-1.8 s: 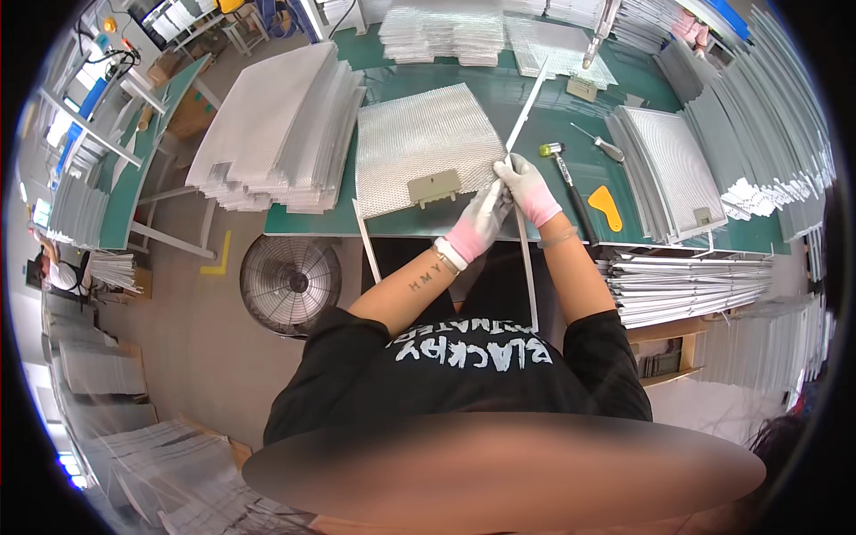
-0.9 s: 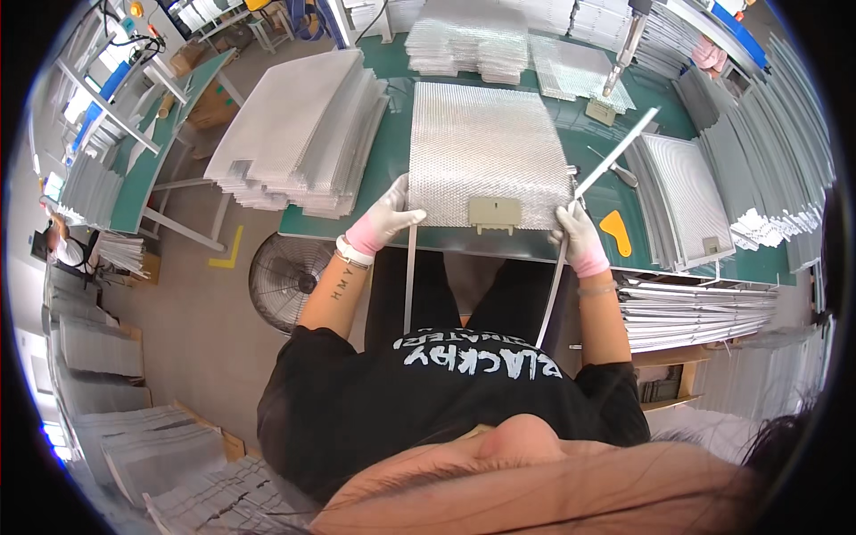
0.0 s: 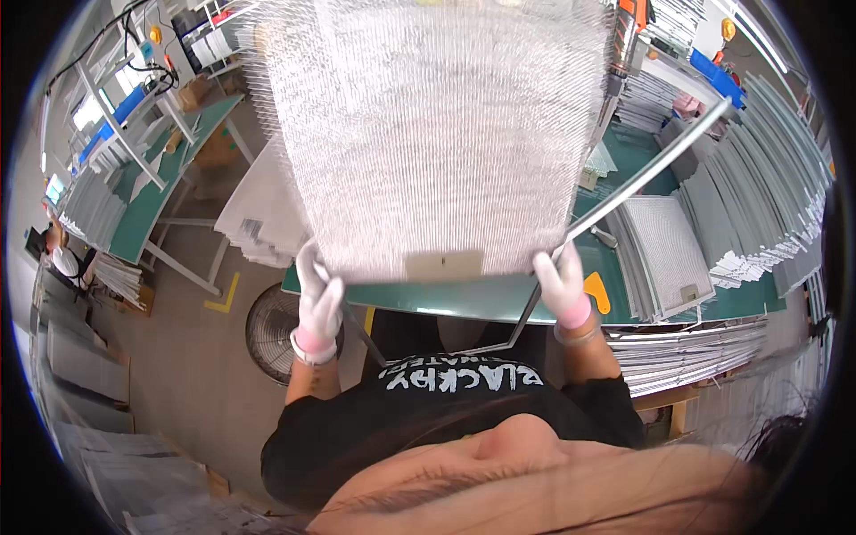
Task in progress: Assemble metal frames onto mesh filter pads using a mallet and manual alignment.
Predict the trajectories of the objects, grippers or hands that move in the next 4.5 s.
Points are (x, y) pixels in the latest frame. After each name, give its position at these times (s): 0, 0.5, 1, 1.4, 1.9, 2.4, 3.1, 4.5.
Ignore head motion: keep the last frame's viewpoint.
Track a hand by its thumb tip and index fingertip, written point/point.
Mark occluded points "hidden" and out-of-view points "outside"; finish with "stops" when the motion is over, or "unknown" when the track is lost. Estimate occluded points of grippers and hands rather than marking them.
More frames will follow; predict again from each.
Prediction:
silver mesh filter pad with latch: (439, 140) (493, 83) (486, 151) (479, 153) (476, 214) (473, 217) (473, 215) (471, 223)
bendable aluminum frame strip: (539, 288) (555, 235) (568, 230) (561, 228) (561, 237) (556, 226) (559, 247) (482, 188)
left hand: (339, 277)/(313, 236) (399, 177)/(397, 154) (411, 226)/(407, 195) (396, 173)/(394, 155) (409, 231)/(406, 214) (388, 200)/(389, 185) (431, 279)/(404, 254) (406, 207)/(403, 197)
right hand: (538, 252)/(533, 240) (561, 183)/(566, 175) (556, 227)/(555, 207) (565, 184)/(568, 184) (545, 240)/(547, 229) (575, 198)/(571, 191) (578, 190)/(577, 183) (561, 201)/(544, 182)

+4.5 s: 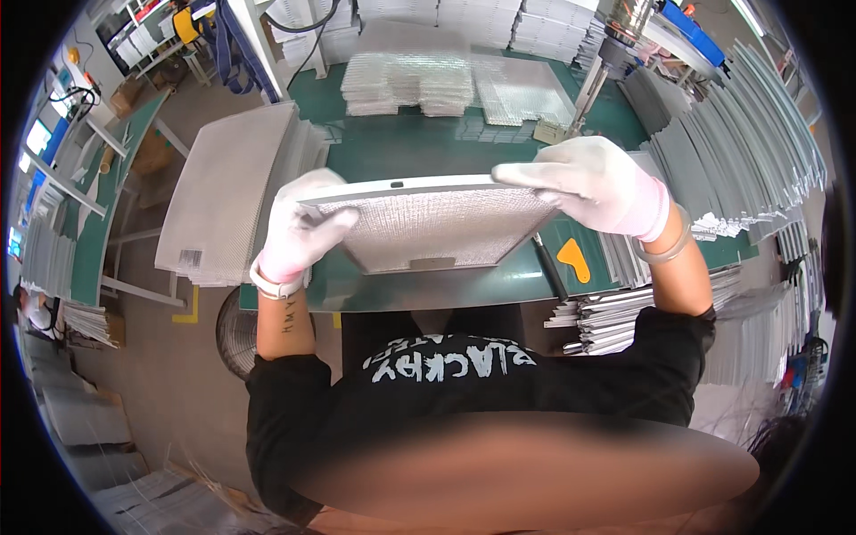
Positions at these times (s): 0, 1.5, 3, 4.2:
silver mesh filter pad with latch: (439, 225) (410, 221) (413, 245) (422, 248)
bendable aluminum frame strip: (448, 183) (388, 162) (414, 234) (426, 238)
left hand: (357, 213)/(351, 201) (328, 174)/(307, 153) (320, 251)/(306, 241) (315, 248)/(303, 241)
right hand: (546, 193)/(527, 174) (486, 180)/(434, 160) outside outside

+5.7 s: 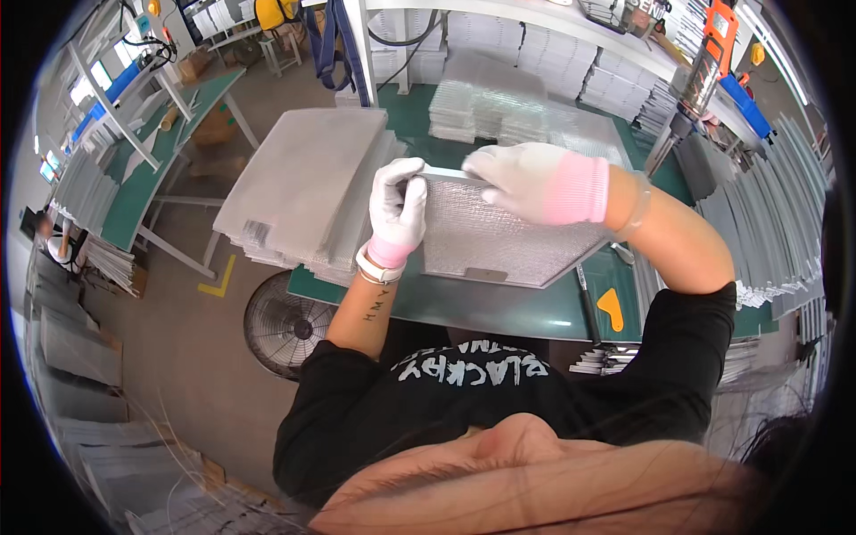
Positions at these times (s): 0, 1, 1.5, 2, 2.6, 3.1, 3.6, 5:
silver mesh filter pad with latch: (500, 234) (460, 203) (480, 201) (479, 201) (528, 264) (679, 269) (673, 271) (686, 273)
bendable aluminum frame strip: (461, 175) (465, 181) (489, 170) (488, 168) (562, 183) (679, 269) (673, 271) (686, 273)
yellow-tipped mallet with black handle: (586, 297) (596, 282) (741, 236) (631, 255) (593, 276) (570, 288) (570, 288) (626, 289)
left hand: (420, 182)/(413, 163) (569, 242)/(582, 232) (584, 223)/(591, 170) (585, 221)/(591, 175) (454, 141)/(480, 167) (354, 217)/(342, 191) (295, 238)/(261, 220) (627, 350)/(642, 346)
right hand: (490, 195)/(487, 177) (597, 312)/(602, 299) (690, 294)/(716, 250) (641, 304)/(638, 261) (600, 281)/(604, 262) (709, 316)/(716, 313) (700, 319)/(705, 321) (624, 328)/(630, 310)

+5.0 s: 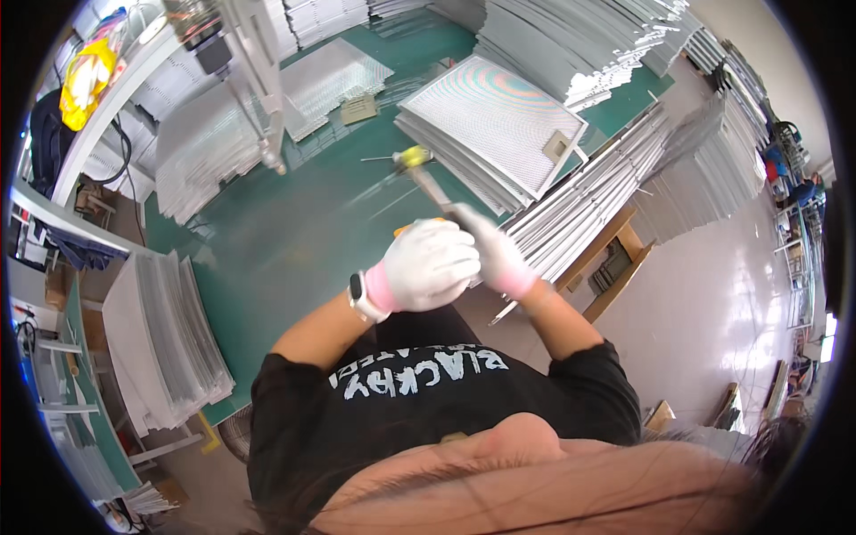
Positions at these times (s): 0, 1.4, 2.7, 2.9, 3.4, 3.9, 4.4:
yellow-tipped mallet with black handle: (439, 197) (421, 227) (408, 194) stops
notched fine mesh sheet: (134, 341) (134, 341) (120, 363) (130, 366) (129, 370) (258, 310) (255, 278)
notched coarse mesh sheet: (203, 144) (203, 144) (192, 108) (206, 95) (218, 97) (249, 99) (290, 268)
left hand: (468, 275)/(480, 261) (184, 319)/(158, 315) (121, 407)/(117, 410) (171, 410)/(149, 417) (128, 444)/(114, 438) (338, 362)/(303, 353) (258, 327)/(237, 310)
right hand: (468, 237)/(460, 214) (450, 252)/(433, 227) (272, 56)/(269, 36) (289, 62)/(289, 41) (327, 65)/(322, 44) (345, 89)/(339, 69) (365, 255)/(354, 234)

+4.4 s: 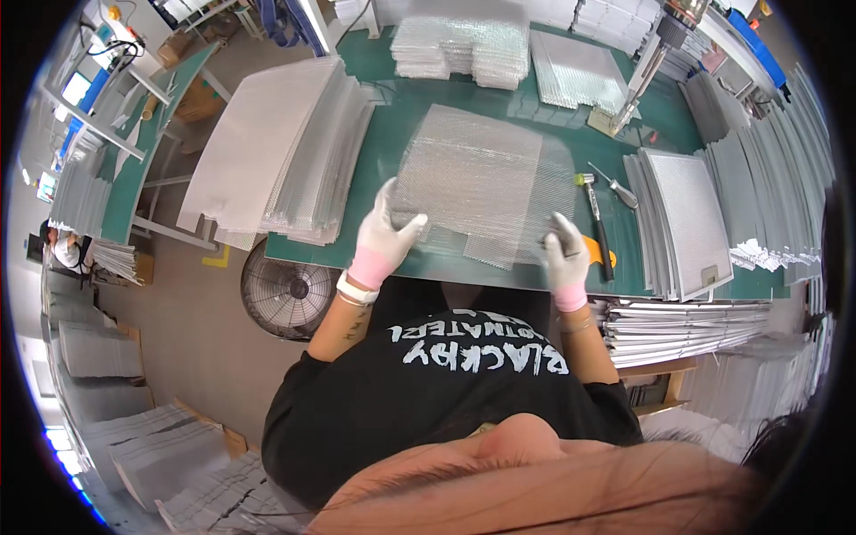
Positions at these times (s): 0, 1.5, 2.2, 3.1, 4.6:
notched coarse mesh sheet: (502, 194) (466, 177) (481, 173) (481, 173) (479, 179)
shiny expanded mesh sheet: (578, 70) (578, 70) (579, 67) (470, 82) (481, 174)
left hand: (415, 215)/(403, 186) (413, 211)/(397, 176) (424, 251)/(421, 216) (452, 196)/(447, 162) (442, 215)/(426, 175)
right hand: (551, 233)/(555, 211) (508, 240)/(522, 220) (564, 83)/(588, 88) (482, 244)/(524, 185) (531, 224)/(542, 203)

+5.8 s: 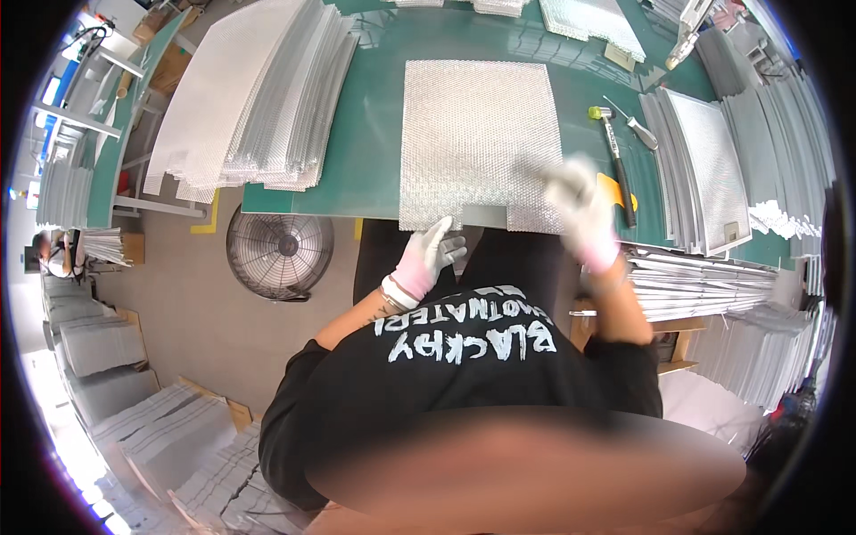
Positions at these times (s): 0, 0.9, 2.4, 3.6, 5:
notched fine mesh sheet: (479, 144) (482, 158) (489, 178) (506, 120) (499, 138)
notched coarse mesh sheet: (479, 144) (482, 158) (489, 178) (506, 120) (499, 138)
shiny expanded mesh sheet: (479, 144) (482, 158) (489, 178) (506, 120) (499, 138)
gray-green plastic latch: (538, 169) (480, 246) (527, 263) (503, 177) (462, 188)
bendable aluminum frame strip: hidden hidden hidden (540, 233) (564, 184)
left hand: (444, 221)/(455, 224) (469, 246)/(476, 252) (519, 245)/(537, 216) (343, 191)/(376, 179) (511, 191)/(526, 184)
right hand: (550, 182)/(548, 165) (491, 243)/(488, 257) (536, 246)/(527, 247) (634, 261)/(619, 252) (558, 205)/(574, 177)

